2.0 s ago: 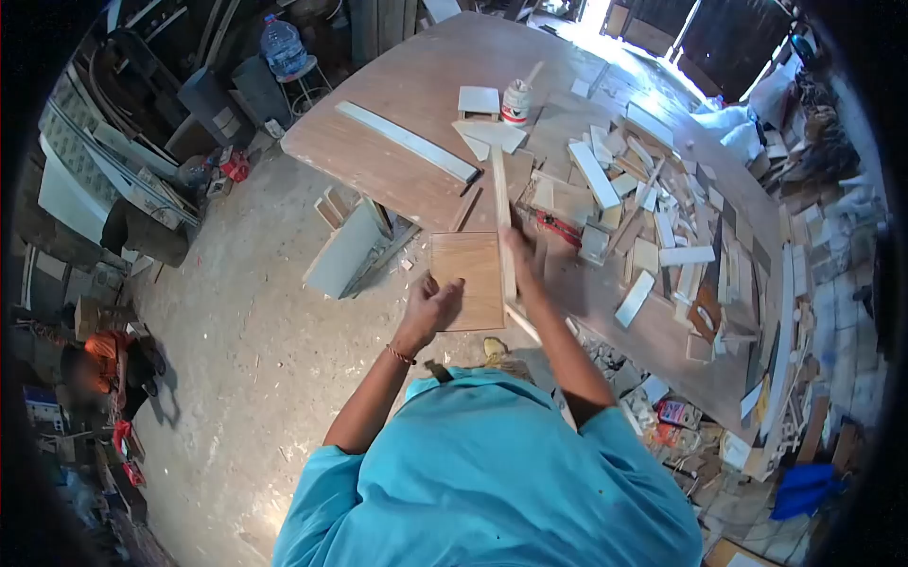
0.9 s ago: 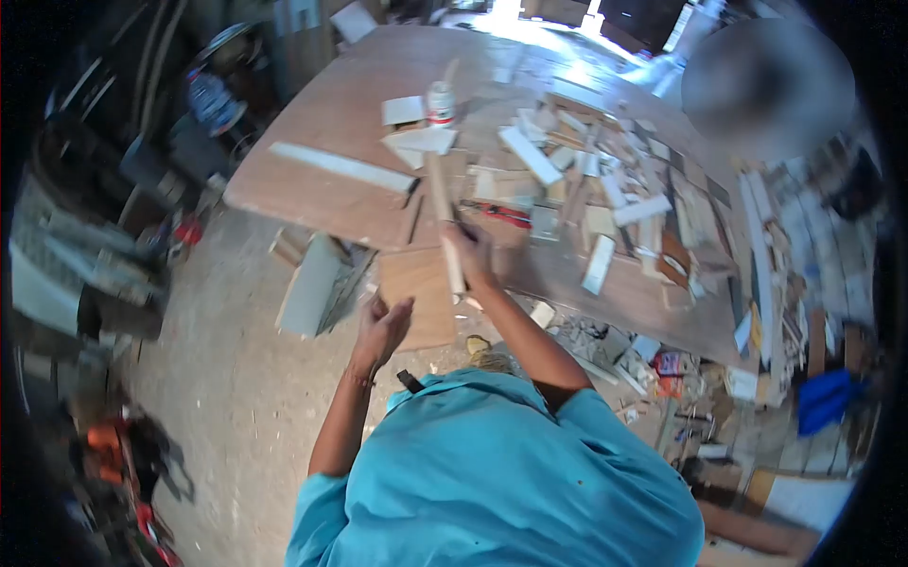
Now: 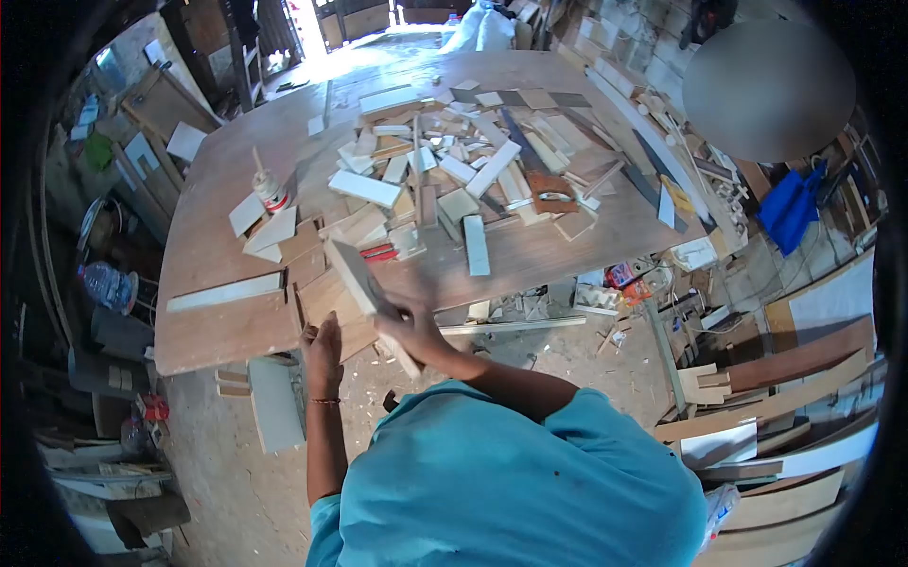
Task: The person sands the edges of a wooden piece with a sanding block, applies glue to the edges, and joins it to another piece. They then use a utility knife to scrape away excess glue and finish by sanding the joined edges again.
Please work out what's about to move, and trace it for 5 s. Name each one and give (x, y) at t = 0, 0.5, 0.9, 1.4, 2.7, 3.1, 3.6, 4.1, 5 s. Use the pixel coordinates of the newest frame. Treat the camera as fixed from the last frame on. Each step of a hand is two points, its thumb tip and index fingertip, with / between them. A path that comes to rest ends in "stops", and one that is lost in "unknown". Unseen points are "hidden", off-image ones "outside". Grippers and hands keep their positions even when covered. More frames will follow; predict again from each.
small rectangular plywood panel: (338, 312) (449, 225) (501, 204) (486, 187) (464, 186) (465, 202) (426, 220) (300, 265) (208, 288)
wooden sanding block with red sandpaper: (372, 305) (479, 188) (519, 156) (504, 148) (476, 146) (465, 140) (423, 173) (316, 246) (244, 247)
left hand: (332, 316)/(321, 333) (434, 230)/(429, 231) (492, 205)/(478, 216) (479, 182)/(474, 195) (459, 186)/(452, 197) (458, 200)/(452, 212) (416, 223)/(412, 234) (293, 263)/(296, 260) (212, 299)/(213, 296)
right hand: (373, 315)/(381, 297) (474, 191)/(476, 185) (519, 157)/(516, 161) (506, 151)/(502, 149) (477, 155)/(477, 145) (470, 152)/(469, 131) (429, 185)/(423, 164) (332, 257)/(328, 242) (256, 230)/(245, 237)

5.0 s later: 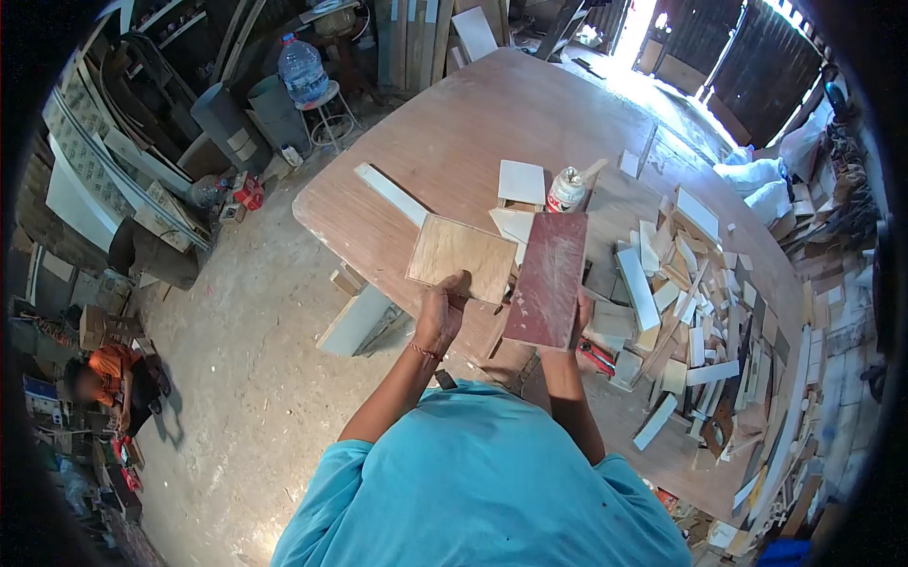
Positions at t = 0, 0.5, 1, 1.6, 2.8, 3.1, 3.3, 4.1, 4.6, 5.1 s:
small rectangular plywood panel: (463, 258) (470, 282) (475, 290) (480, 298) (462, 292) (469, 292) (453, 288) (461, 296) (480, 296) (489, 303)
wooden sanding block with red sandpaper: (548, 279) (540, 260) (454, 275) (517, 248) (492, 273) (512, 259) (484, 280) (489, 274) (509, 250) (527, 251)
left hand: (458, 276)/(458, 270) (430, 284)/(453, 273) (468, 291)/(468, 273) (473, 313)/(474, 307) (464, 313)/(473, 293) (466, 310)/(482, 293) (462, 313)/(469, 295) (469, 327)/(477, 308) (476, 315)/(495, 292) (474, 322)/(496, 302)
right hand: (581, 287)/(557, 268) (556, 284)/(535, 263) (461, 321)/(460, 273) (506, 267)/(522, 232) (494, 283)/(502, 256) (506, 264)/(517, 243) (484, 297)/(495, 262) (487, 287)/(499, 254) (508, 265)/(522, 238) (522, 259)/(535, 241)

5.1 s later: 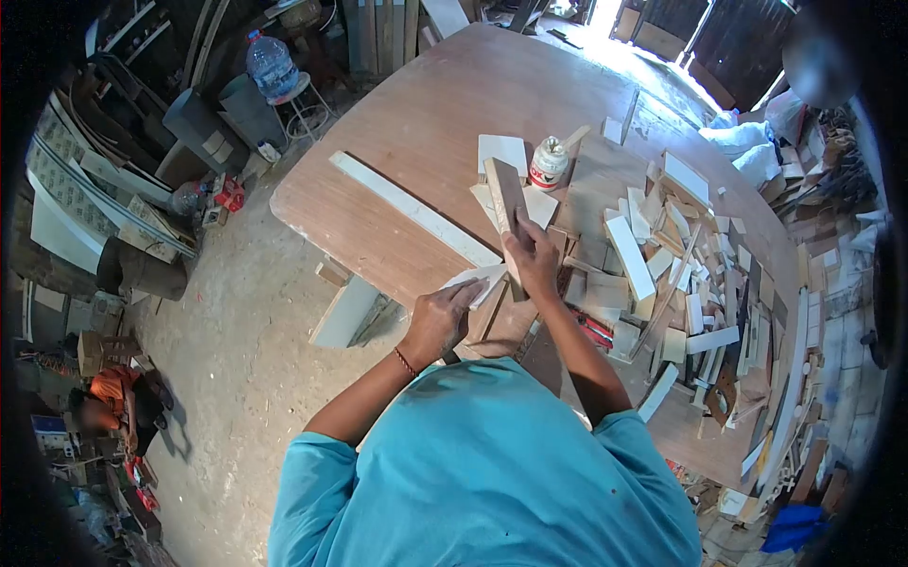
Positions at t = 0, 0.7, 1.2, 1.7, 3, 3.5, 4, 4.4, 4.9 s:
small rectangular plywood panel: (474, 285) (483, 285) (479, 290) hidden (533, 365) (578, 405) (591, 397) (593, 394) (600, 386)
wooden sanding block with red sandpaper: (511, 227) (513, 228) (488, 242) (470, 246) (557, 313) (593, 341) (597, 329) (598, 330) (609, 305)
left hand: (460, 306)/(481, 284) (466, 306)/(481, 287) (466, 299)/(476, 284) (467, 291)/(475, 279) (524, 332)/(514, 323) (573, 356)/(559, 364) (581, 362)/(569, 367) (582, 356)/(572, 360) (596, 341)/(583, 344)
right hand: (506, 236)/(518, 215) (506, 240)/(515, 218) (488, 252)/(500, 224) (471, 269)/(484, 231) (583, 318)/(557, 313) (597, 348)/(584, 323) (600, 334)/(588, 315) (601, 335)/(590, 314) (617, 308)/(605, 290)

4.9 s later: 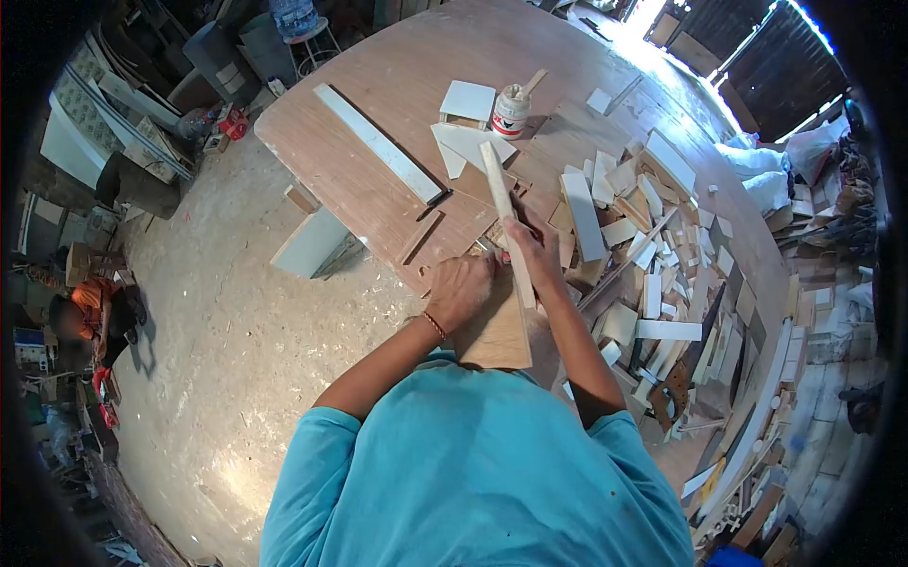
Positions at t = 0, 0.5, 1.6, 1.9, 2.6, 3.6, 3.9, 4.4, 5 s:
small rectangular plywood panel: (495, 320) (489, 322) (500, 325) (478, 315) (479, 324) (481, 344) (469, 344) (481, 339) (475, 320)
wooden sanding block with red sandpaper: (509, 224) (496, 244) (517, 247) (502, 296) (498, 278) (504, 259) (501, 312) (502, 273) (504, 273)
left hand: (494, 266)/(483, 269) (486, 269)/(474, 274) (510, 271)/(491, 283) (481, 256)/(471, 256) (486, 271)/(474, 268) (487, 289)/(474, 289) (470, 288)/(459, 288) (481, 273)/(468, 282) (475, 248)/(460, 267)
right hand: (513, 224)/(511, 210) (493, 249)/(505, 227) (517, 249)/(520, 232) (504, 302)/(510, 277) (494, 291)/(510, 259) (498, 261)/(519, 236) (487, 320)/(509, 288) (503, 267)/(508, 249) (509, 272)/(503, 257)

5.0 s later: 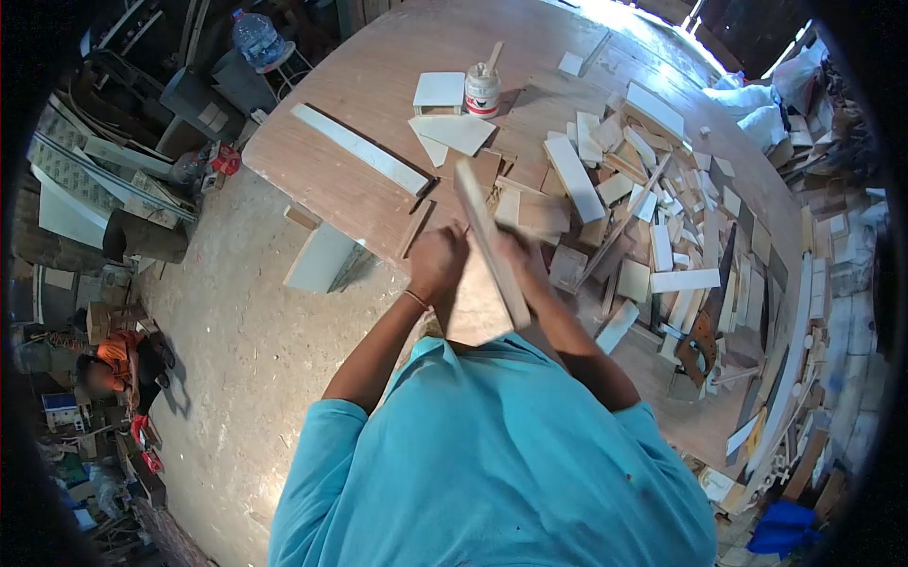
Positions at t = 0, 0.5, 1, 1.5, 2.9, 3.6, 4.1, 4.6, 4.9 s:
small rectangular plywood panel: (475, 298) (467, 303) (480, 305) (462, 286) (479, 311) (431, 326) (461, 308) (471, 302) (454, 295)
wooden sanding block with red sandpaper: (492, 244) (493, 262) (493, 208) (476, 226) (490, 225) (446, 279) (449, 221) (465, 213) (453, 253)
left hand: (462, 226)/(452, 247) (457, 231)/(446, 254) (482, 241)/(469, 252) (457, 224)/(446, 229) (491, 262)/(476, 266) (467, 261)/(464, 255) (464, 241)/(466, 230) (471, 236)/(477, 235) (454, 233)/(453, 227)
right hand: (496, 242)/(490, 229) (497, 251)/(489, 240) (491, 206)/(493, 197) (471, 226)/(484, 206) (488, 221)/(491, 214) (460, 311)/(451, 266) (459, 251)/(467, 215) (463, 243)/(467, 207) (459, 267)/(458, 226)

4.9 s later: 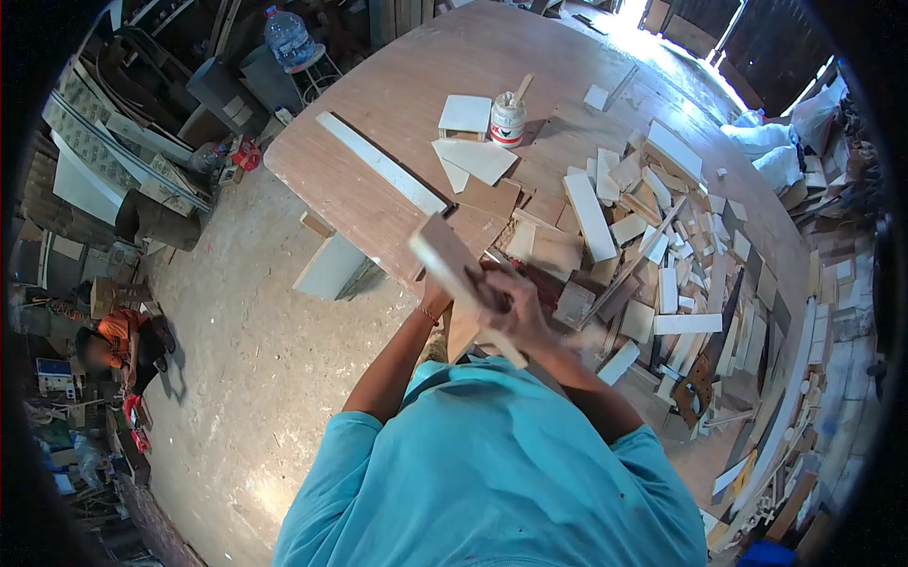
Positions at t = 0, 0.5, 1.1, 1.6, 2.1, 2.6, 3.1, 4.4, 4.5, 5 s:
small rectangular plywood panel: (463, 323) (442, 289) (471, 279) (463, 274) (455, 273) (455, 288) (461, 298) (471, 305) (469, 305) hidden
wooden sanding block with red sandpaper: (467, 289) (489, 322) (519, 260) (525, 263) (516, 271) (529, 275) (504, 293) (493, 285) (481, 290) (457, 288)
left hand: (468, 263)/(468, 257) (412, 245)/(413, 262) (463, 281)/(460, 267) (388, 263)/(444, 259) (395, 265)/(440, 261) (445, 293)/(443, 290) (451, 312)/(453, 300) (462, 322)/(470, 304) (461, 320)/(471, 304) (468, 298)/(467, 279)
right hand: (471, 304)/(474, 263) (506, 341)/(495, 301) (532, 252)/(521, 247) (544, 251)/(521, 255) (542, 253)/(513, 254) (526, 271)/(526, 259) (497, 292)/(506, 269) (476, 295)/(484, 267) (471, 298)/(478, 269) (453, 299)/(463, 265)

